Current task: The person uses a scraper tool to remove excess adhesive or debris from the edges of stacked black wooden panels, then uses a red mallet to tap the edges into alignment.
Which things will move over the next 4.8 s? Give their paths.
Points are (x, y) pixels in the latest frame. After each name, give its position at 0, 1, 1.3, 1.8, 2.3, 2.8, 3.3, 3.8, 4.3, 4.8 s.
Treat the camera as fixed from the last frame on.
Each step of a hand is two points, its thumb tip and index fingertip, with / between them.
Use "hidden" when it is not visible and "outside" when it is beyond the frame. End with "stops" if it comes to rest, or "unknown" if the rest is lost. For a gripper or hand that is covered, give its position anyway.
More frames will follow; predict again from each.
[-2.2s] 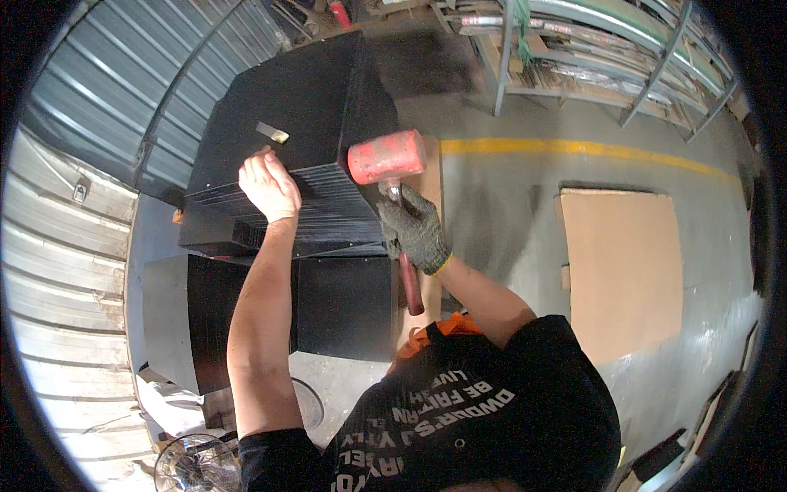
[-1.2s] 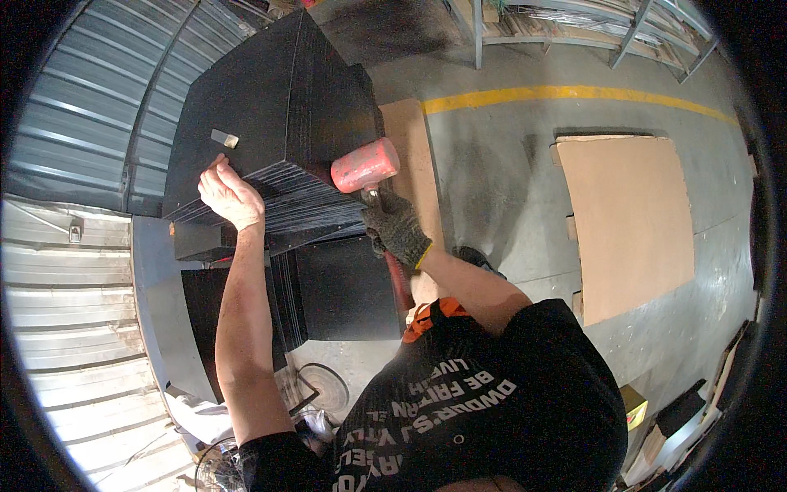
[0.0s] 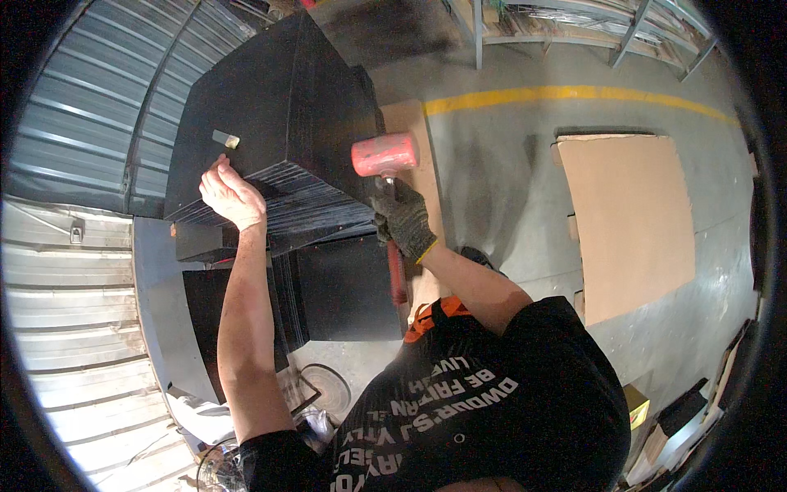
red rubber mallet: (385, 157) (388, 194) (403, 195) (402, 210) (410, 208) (407, 202) (415, 175) (344, 217) (349, 230) (356, 229)
left hand: (222, 166)/(225, 157) (214, 170)/(219, 160) (207, 176)/(215, 165) (202, 181)/(207, 167) (204, 180)/(204, 166) (211, 176)/(216, 165) (232, 156)/(234, 153) stops
right hand: (373, 194)/(376, 193) (377, 227)/(381, 226) (389, 222)/(396, 224) (390, 233)/(396, 238) (397, 227)/(401, 233) (396, 229)/(402, 230) (407, 218)/(408, 203) (389, 223)/(364, 204) (392, 229)/(369, 212) (398, 233)/(374, 212)

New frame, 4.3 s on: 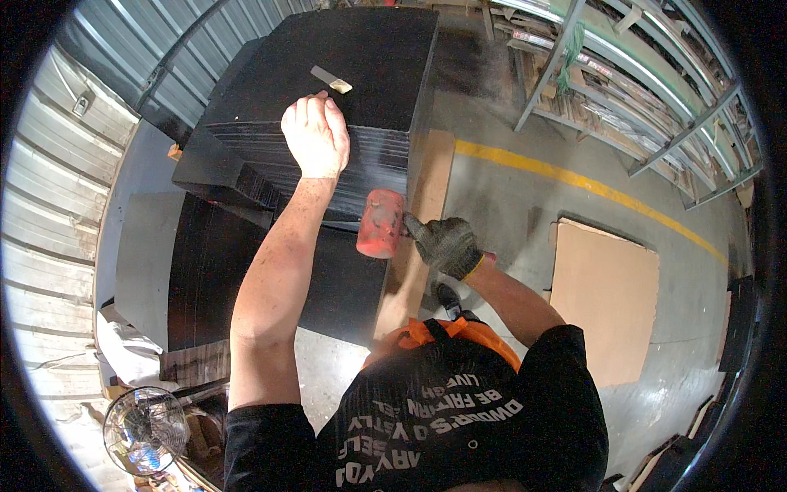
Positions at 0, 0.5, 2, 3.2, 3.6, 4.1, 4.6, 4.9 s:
red rubber mallet: (384, 224) (385, 226) (391, 249) (482, 213) (485, 23) (312, 14) (288, 39) (282, 38)
left hand: (330, 102)/(329, 95) (330, 102)/(329, 96) (321, 103)/(322, 102) (336, 106)/(332, 103) (338, 107)/(334, 102) (341, 109)/(337, 102) stops
right hand: (423, 239)/(411, 216) (422, 245)/(409, 218) (419, 262)/(409, 248) (477, 244)/(480, 229) (487, 90)/(499, 56) (354, 29)/(350, 12) (325, 39)/(315, 21) (324, 90)/(337, 77)

